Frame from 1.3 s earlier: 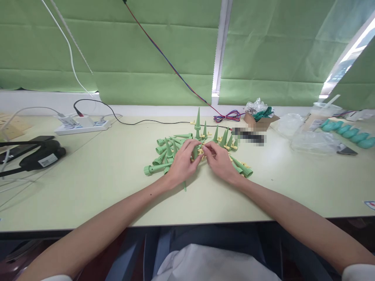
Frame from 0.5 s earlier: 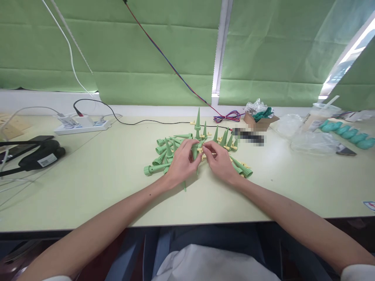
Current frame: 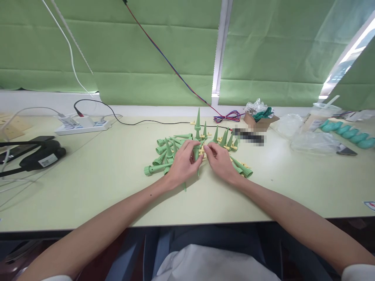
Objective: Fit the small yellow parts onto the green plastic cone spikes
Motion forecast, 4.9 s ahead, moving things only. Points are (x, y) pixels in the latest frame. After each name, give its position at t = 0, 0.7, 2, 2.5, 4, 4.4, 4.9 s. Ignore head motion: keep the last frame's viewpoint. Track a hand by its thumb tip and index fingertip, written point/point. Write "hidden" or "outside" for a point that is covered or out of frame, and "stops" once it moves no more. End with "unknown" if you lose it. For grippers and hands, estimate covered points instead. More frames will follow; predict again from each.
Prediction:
right hand: (205, 146)/(210, 156) (206, 143)/(211, 161) (204, 146)/(210, 159) (204, 146)/(206, 159) (203, 147)/(208, 160) (202, 150)/(202, 155) (202, 150)/(205, 157)

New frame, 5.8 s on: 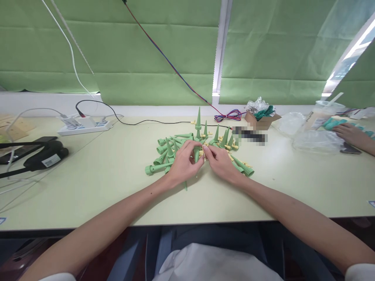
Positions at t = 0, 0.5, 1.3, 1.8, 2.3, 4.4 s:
right hand: (203, 147)/(211, 159) (204, 149)/(204, 153) (204, 147)/(210, 156) (204, 147)/(210, 156) (205, 148)/(208, 157) (207, 142)/(211, 156)

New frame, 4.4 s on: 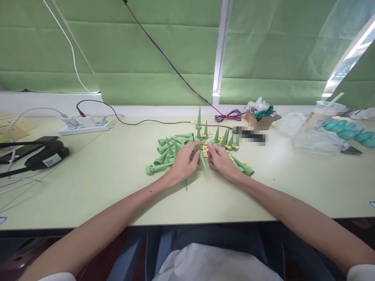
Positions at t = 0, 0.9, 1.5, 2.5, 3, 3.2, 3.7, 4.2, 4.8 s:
green plastic cone spike: (203, 158) (201, 159) (197, 148) (207, 155) (212, 136) (211, 129) (209, 132) stops
small yellow valve: (205, 149) (202, 148) (205, 149) (204, 148) (213, 127) hidden hidden hidden hidden
left hand: (201, 151)/(205, 147) (199, 148)/(199, 147) (197, 147)/(196, 142) (205, 162)/(202, 168) (207, 165)/(206, 170) (207, 167)/(206, 173) (208, 169)/(206, 176) stops
right hand: (208, 142)/(212, 156) (200, 150)/(207, 161) (203, 148)/(205, 150) (205, 146)/(210, 154) (211, 125)/(215, 130) (208, 119)/(212, 125) (206, 124)/(210, 129) (204, 126)/(209, 132) (209, 129)/(209, 132)

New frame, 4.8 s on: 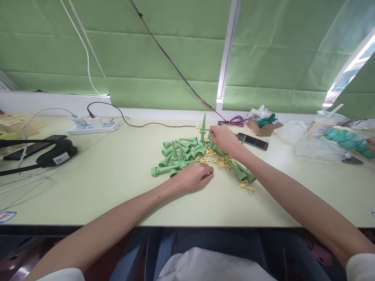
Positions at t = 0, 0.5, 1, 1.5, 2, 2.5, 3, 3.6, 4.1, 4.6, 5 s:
green plastic cone spike: hidden hidden hidden (207, 146) (206, 149) (202, 149) (204, 153) (206, 156) (207, 156) (207, 156) (205, 154)
left hand: (212, 175)/(210, 180) (213, 175)/(211, 181) (213, 175)/(211, 181) (209, 164)/(209, 167) (209, 159)/(208, 146) (207, 154)/(204, 146) (208, 156)/(206, 152) (210, 160)/(210, 155) (211, 160)/(210, 155) (210, 160)/(210, 156) (209, 156)/(209, 153)
right hand: (213, 134)/(213, 136) (218, 148)/(215, 149) (216, 148)/(215, 148) (211, 143)/(207, 140) (211, 152)/(211, 151) (215, 152)/(212, 151) (209, 164)/(204, 162) (209, 165)/(209, 168) (209, 165)/(211, 168) (209, 166)/(212, 166) (210, 164)/(209, 166)

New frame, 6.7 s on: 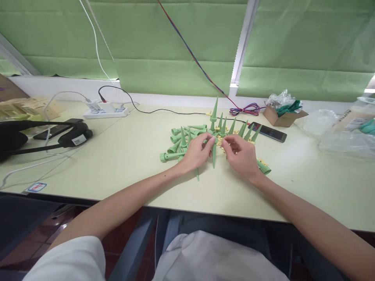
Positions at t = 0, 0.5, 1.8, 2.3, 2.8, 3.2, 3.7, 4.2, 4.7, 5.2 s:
green plastic cone spike: (214, 151) (214, 152) (214, 150) (212, 150) (213, 151) (213, 151) (213, 153) (212, 152) (214, 153) (216, 139)
left hand: (217, 138)/(215, 146) (216, 136)/(213, 145) (215, 136)/(214, 145) (214, 134)/(212, 144) (215, 136)/(211, 147) (216, 137)/(212, 147) (216, 137)/(212, 148) (216, 135)/(212, 145) (217, 138)/(216, 145) (213, 132)/(212, 132)
right hand: (223, 142)/(223, 144) (223, 142)/(222, 145) (223, 142)/(221, 146) (221, 144)/(217, 144) (222, 144)/(219, 148) (222, 142)/(224, 153) (221, 141)/(226, 157) (220, 143)/(223, 153) (222, 141)/(228, 156) (227, 137)/(228, 150)

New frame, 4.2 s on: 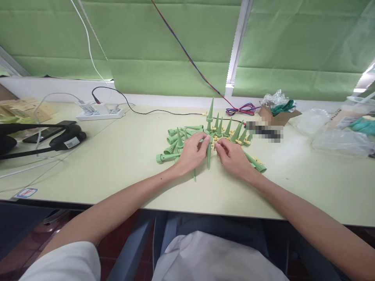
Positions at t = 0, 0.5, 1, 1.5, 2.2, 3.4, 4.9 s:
green plastic cone spike: (209, 152) (210, 154) (212, 140) (212, 145) (215, 137) (216, 146) (216, 142)
small yellow valve: (216, 143) (218, 141) (220, 140) (219, 142) (221, 140) (220, 140) (222, 139)
left hand: (212, 136)/(208, 146) (213, 138)/(212, 145) (209, 133)/(208, 133) (214, 137)/(212, 148) (216, 144)/(214, 142) (216, 138)/(210, 154) (214, 134)/(212, 154)
right hand: (216, 144)/(219, 153) (218, 141)/(224, 156) (223, 138)/(224, 151) (220, 140)/(220, 148) (222, 138)/(226, 150) stops

